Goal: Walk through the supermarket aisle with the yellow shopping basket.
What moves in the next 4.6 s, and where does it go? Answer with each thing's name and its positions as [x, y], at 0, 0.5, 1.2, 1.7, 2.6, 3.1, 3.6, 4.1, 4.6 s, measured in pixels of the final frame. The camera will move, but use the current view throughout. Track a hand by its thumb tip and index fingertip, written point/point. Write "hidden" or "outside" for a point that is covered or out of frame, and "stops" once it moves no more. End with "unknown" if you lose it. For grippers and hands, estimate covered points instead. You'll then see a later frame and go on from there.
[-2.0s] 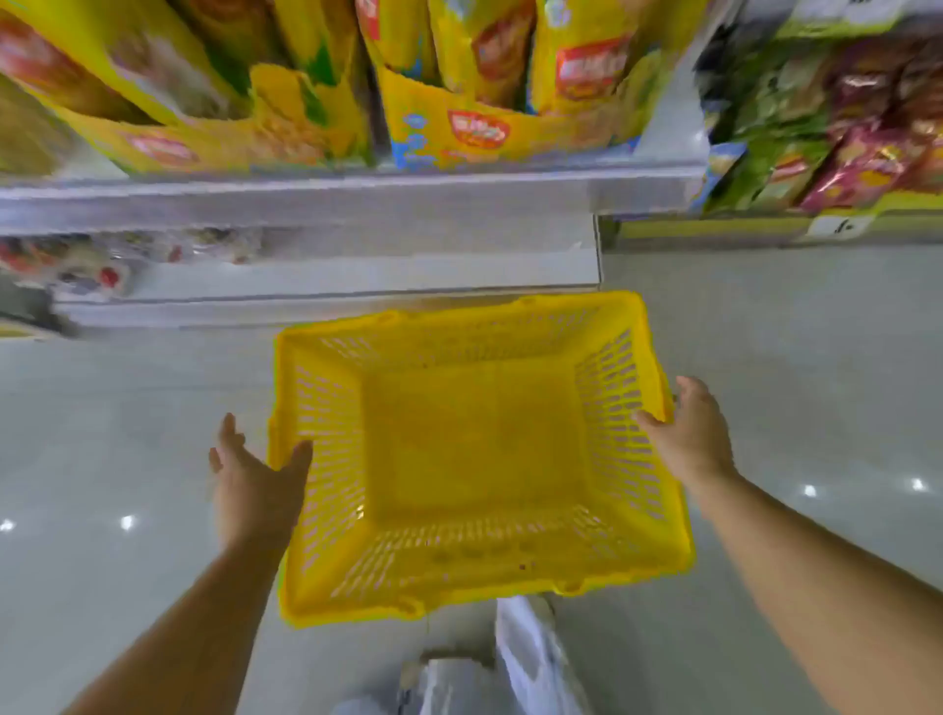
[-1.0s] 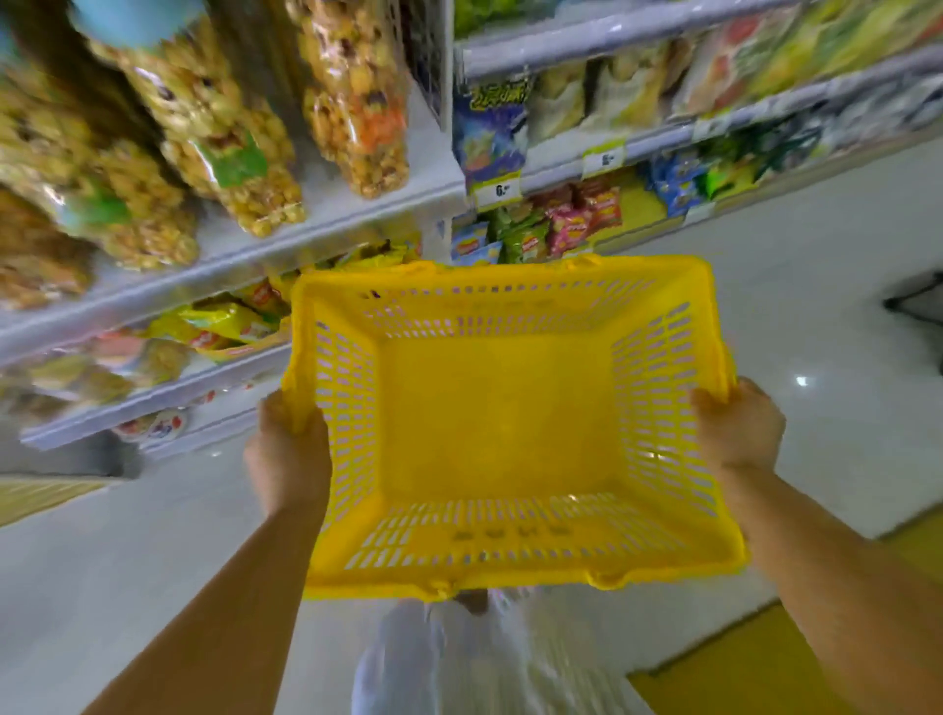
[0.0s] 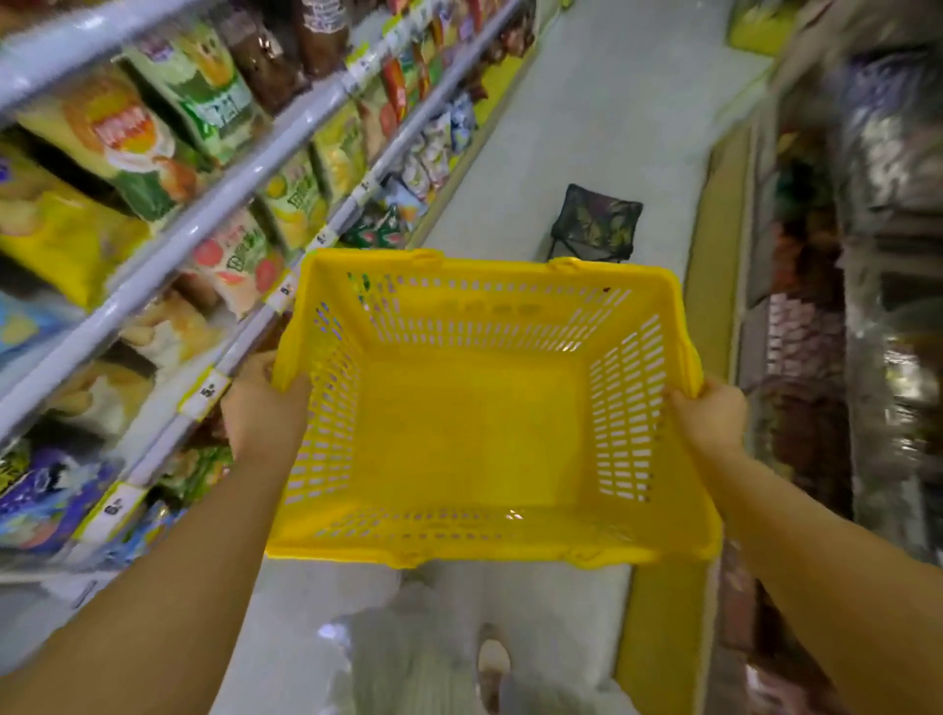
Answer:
yellow plastic shopping basket: [483, 417] [567, 236] [665, 93] [700, 10] outside outside [687, 83] [671, 136] [667, 140]
left hand: [298, 370]/[278, 357] [434, 166]/[425, 164] [554, 45]/[536, 42] outside outside outside [650, 42]/[646, 40] [630, 107]/[623, 107] [628, 114]/[623, 108]
right hand: [669, 390]/[684, 400] [739, 263]/[749, 277] [798, 99]/[808, 110] [809, 28]/[814, 37] outside [802, 10]/[809, 18] [753, 99]/[758, 107] [727, 150]/[736, 152] [718, 161]/[733, 158]

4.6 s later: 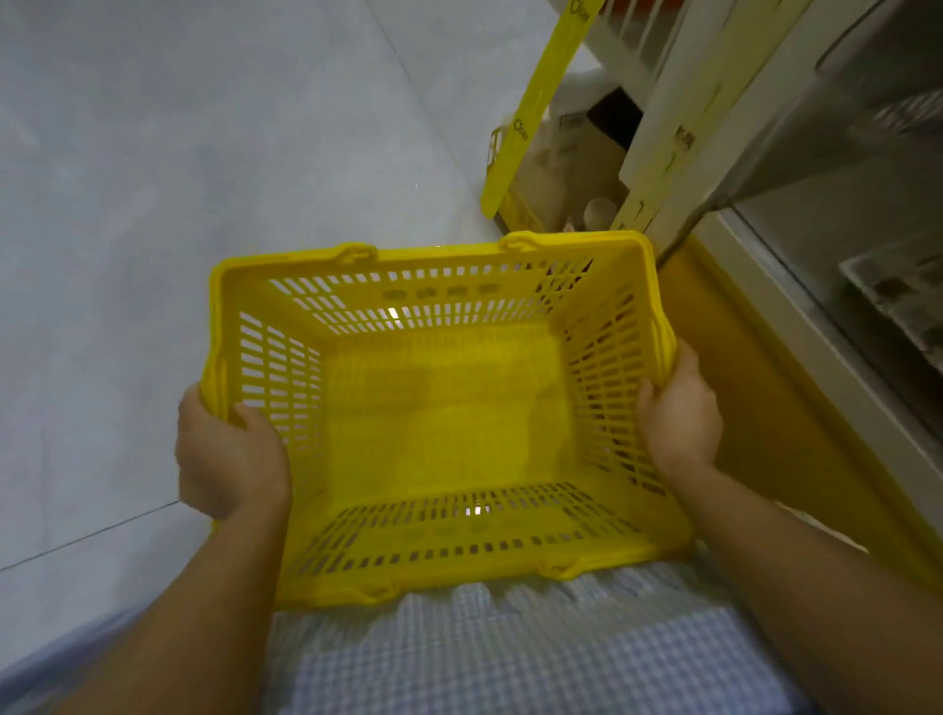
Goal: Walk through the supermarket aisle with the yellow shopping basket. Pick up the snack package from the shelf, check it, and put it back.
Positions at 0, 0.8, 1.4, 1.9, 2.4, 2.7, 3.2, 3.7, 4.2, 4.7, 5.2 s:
yellow plastic shopping basket: [448, 416] [485, 564] [488, 613] outside stops
left hand: [235, 407]/[198, 389] [278, 518]/[234, 480] [344, 530]/[290, 478] unknown
right hand: [649, 381]/[680, 341] [721, 521]/[743, 451] [705, 562]/[727, 479] unknown

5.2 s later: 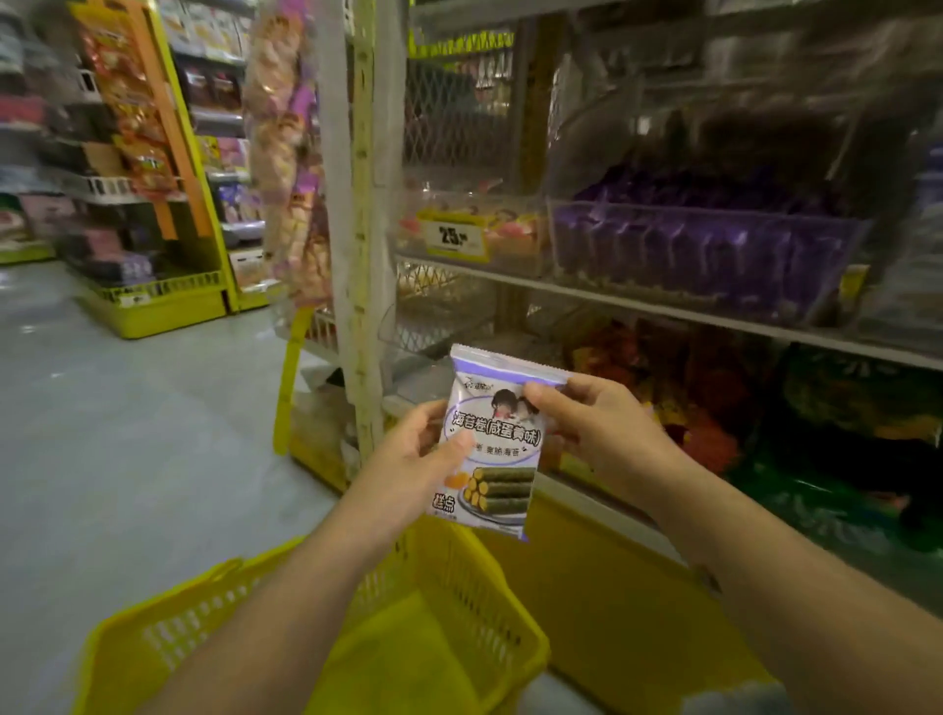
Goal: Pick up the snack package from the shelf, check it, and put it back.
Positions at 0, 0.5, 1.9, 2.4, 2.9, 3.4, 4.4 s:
white and purple seaweed roll packet: [495, 442] [492, 482] [523, 446] [513, 427] [497, 429] [513, 434] [520, 471]
left hand: [467, 436]/[472, 406] [463, 411]/[477, 412] [481, 435]/[487, 399] [476, 415]/[478, 402] [440, 426]/[450, 415] [458, 437]/[467, 419] [514, 446]/[504, 406]
right hand: [524, 392]/[510, 392] [507, 438]/[489, 436] [556, 401]/[548, 407] [552, 420]/[553, 401] [558, 403]/[548, 398] [575, 394]/[561, 379] [527, 426]/[532, 415]

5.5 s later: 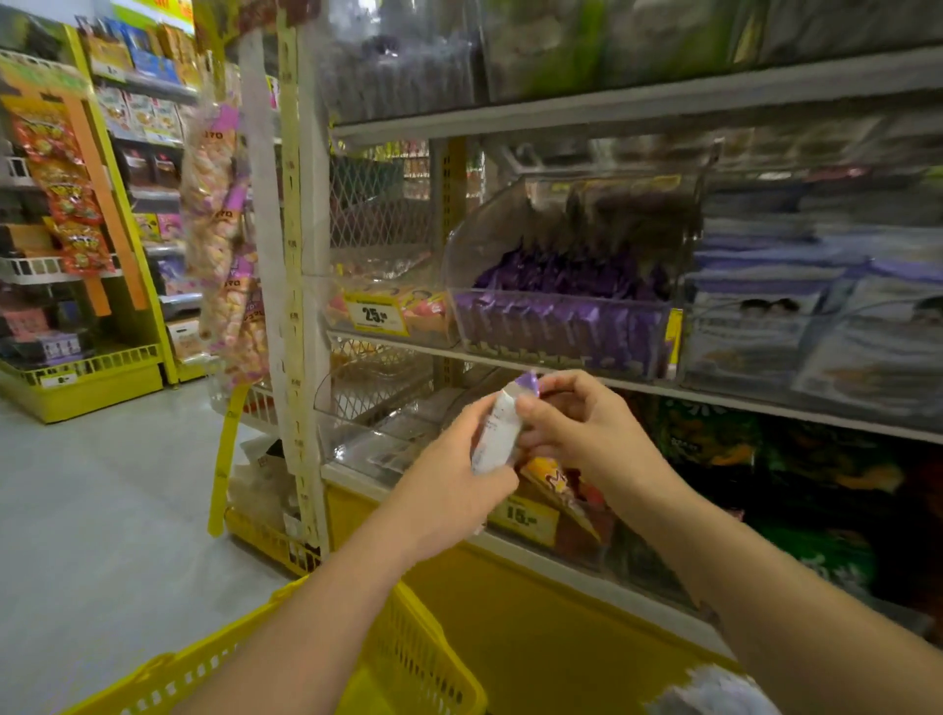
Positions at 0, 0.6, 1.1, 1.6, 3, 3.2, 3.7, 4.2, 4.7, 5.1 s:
white and purple seaweed roll packet: [501, 425] [816, 271] [826, 190] [758, 289] hidden hidden hidden hidden hidden hidden
white and purple seaweed roll packet: hidden hidden hidden hidden [815, 83] [724, 134] [465, 495] [448, 544] [477, 487] [496, 474]
left hand: [512, 468]/[528, 391] [767, 292]/[752, 280] [717, 286]/[729, 183] [727, 289]/[725, 185] [711, 229]/[730, 141] [668, 212]/[662, 142] [459, 427]/[436, 408] [431, 475]/[434, 484] [458, 508]/[468, 485] [460, 543]/[465, 498]
right hand: [512, 396]/[523, 389] [831, 243]/[839, 236] [845, 160]/[845, 133] [757, 282]/[758, 259] outside [819, 24]/[821, 60] [484, 415]/[491, 444] [477, 461]/[447, 484] [491, 468]/[481, 467] [507, 456]/[495, 465]

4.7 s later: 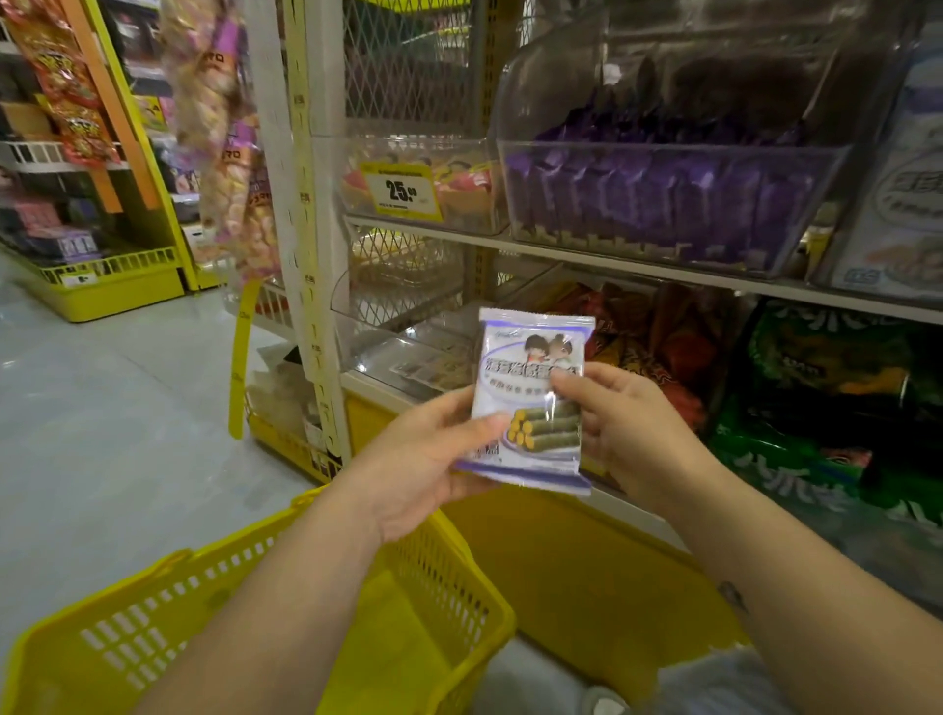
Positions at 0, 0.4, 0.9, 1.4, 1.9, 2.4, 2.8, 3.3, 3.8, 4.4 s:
white and purple seaweed roll packet: [529, 401] [551, 388] [476, 410] [504, 448] [473, 417] [451, 391] [492, 403] [495, 382] [485, 390] [502, 425]
left hand: [508, 424]/[517, 399] [504, 466]/[511, 415] [515, 392]/[499, 348] [478, 390]/[488, 374] [420, 372]/[432, 351] [388, 366]/[393, 347] [449, 380]/[443, 383] [420, 373]/[434, 364] [429, 395]/[421, 347] [526, 456]/[517, 409]
right hand: [548, 380]/[533, 379] [567, 367]/[548, 378] [484, 436]/[480, 370] [535, 378]/[524, 360] [512, 428]/[502, 395] [526, 409]/[547, 418] [562, 392]/[558, 403] [573, 365]/[566, 374] [538, 392]/[544, 349] [547, 378]/[518, 401]

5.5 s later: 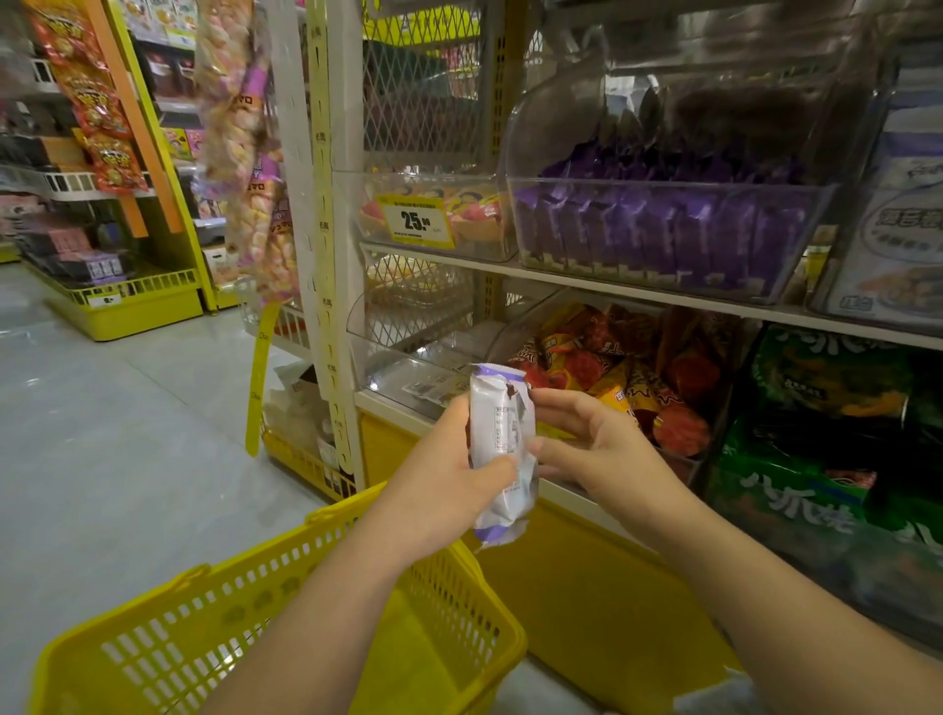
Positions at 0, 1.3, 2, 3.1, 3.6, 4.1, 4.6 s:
white and purple seaweed roll packet: [501, 453] outside outside outside hidden hidden hidden
white and purple seaweed roll packet: hidden hidden hidden hidden outside outside [558, 413]
left hand: [513, 459]/[512, 389] outside [922, 57]/outside outside outside outside [548, 318]/[558, 322]
right hand: [524, 444]/[524, 391] outside outside outside outside outside [573, 316]/[576, 338]

